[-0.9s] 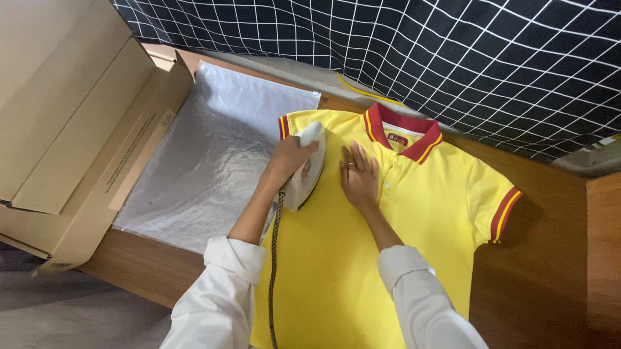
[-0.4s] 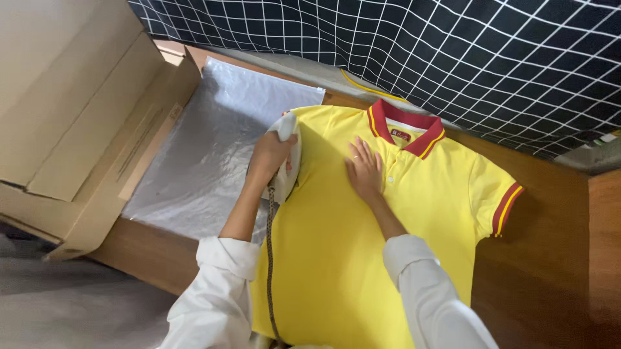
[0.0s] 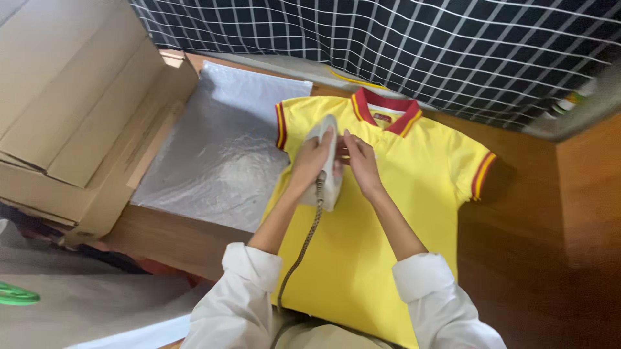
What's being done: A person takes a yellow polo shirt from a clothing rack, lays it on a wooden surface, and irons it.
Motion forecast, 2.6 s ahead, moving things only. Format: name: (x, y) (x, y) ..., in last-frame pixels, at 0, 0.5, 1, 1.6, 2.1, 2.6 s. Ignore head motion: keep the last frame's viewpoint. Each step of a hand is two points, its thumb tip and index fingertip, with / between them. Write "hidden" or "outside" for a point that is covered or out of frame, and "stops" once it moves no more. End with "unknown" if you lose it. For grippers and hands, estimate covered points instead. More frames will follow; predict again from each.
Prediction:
white electric iron: (323, 163) (446, 192) (505, 197) (491, 173) (515, 184) (542, 226)
left hand: (338, 127)/(334, 147) (415, 163)/(405, 174) (438, 170)/(438, 164) (453, 169)/(452, 153) (449, 174)/(448, 157) (412, 187)/(417, 184)
right hand: (347, 132)/(334, 141) (461, 171)/(451, 178) (512, 169)/(505, 182) (491, 146)/(498, 155) (517, 156)/(521, 166) (554, 235)/(551, 242)

